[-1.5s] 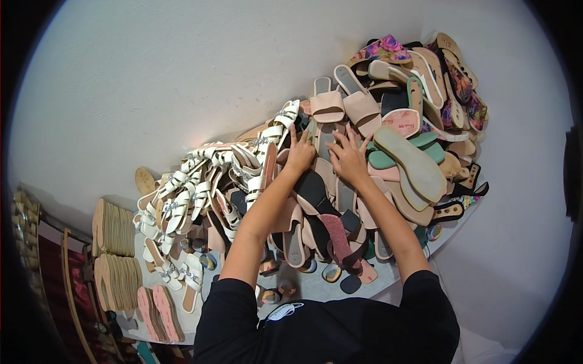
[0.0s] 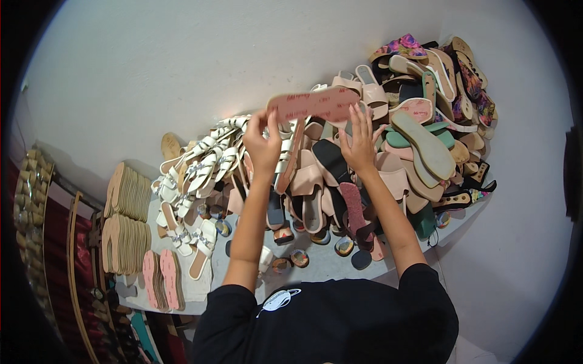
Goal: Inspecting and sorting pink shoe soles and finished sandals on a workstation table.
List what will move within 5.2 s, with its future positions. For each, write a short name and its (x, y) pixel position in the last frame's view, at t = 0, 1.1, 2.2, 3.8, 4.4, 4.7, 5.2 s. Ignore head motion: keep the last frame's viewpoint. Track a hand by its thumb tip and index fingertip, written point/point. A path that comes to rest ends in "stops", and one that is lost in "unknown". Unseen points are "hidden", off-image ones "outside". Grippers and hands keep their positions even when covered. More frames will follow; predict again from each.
pink printed shoe sole: (314, 105) (307, 201) (213, 253) (155, 282) (153, 282) (149, 277) (149, 277)
left hand: (273, 116)/(273, 113) (270, 234)/(280, 223) (210, 285)/(207, 274) (165, 303)/(160, 301) (162, 301)/(154, 299) (169, 287)/(160, 281) (238, 252)/(234, 241)
right hand: (341, 132)/(351, 110) (306, 253)/(302, 254) (229, 270)/(215, 258) (164, 279)/(156, 281) (168, 277)/(156, 278) (180, 274)/(167, 273) (254, 250)/(236, 242)

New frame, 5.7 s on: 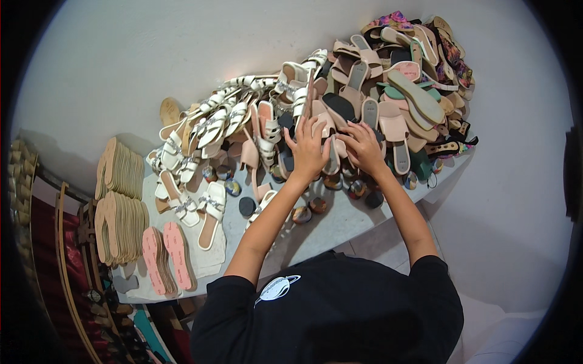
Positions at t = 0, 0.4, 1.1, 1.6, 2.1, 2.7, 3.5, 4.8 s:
pink printed shoe sole: hidden hidden hidden (325, 83) (324, 79) (324, 64) (310, 58) (281, 141)
white strappy sandal: (312, 66) (312, 66) (312, 65) (302, 62) (302, 64) (303, 62) hidden (296, 63)
left hand: (329, 142)/(324, 126) (332, 102)/(328, 85) (311, 88)/(312, 75) (303, 92)/(300, 70) (298, 83)/(304, 67) (334, 78)/(311, 50) (323, 77)/(308, 57) (254, 136)/(275, 124)
right hand: (348, 149)/(339, 136) (346, 105)/(340, 97) (328, 86)/(327, 81) (328, 87)/(329, 82) (326, 65)/(329, 64) (326, 50)/(329, 50) (322, 40)/(314, 27) (292, 212)/(282, 181)

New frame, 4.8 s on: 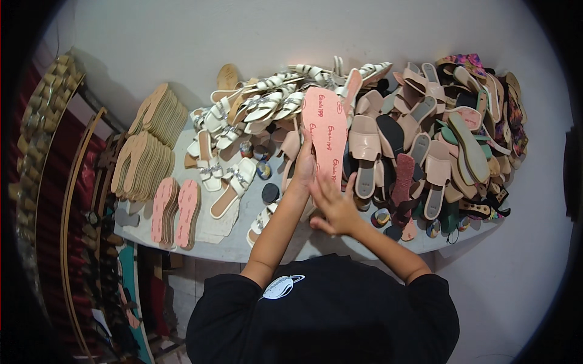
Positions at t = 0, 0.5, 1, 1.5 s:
pink printed shoe sole: (326, 144) (241, 191) (202, 221) (189, 209)
left hand: (302, 129)/(326, 125) (218, 180)/(237, 174) (186, 206)/(202, 203) (199, 244)/(171, 225)
right hand: (312, 216)/(314, 182) (275, 199)/(257, 189) (219, 209)/(202, 207) (208, 197)/(196, 195)

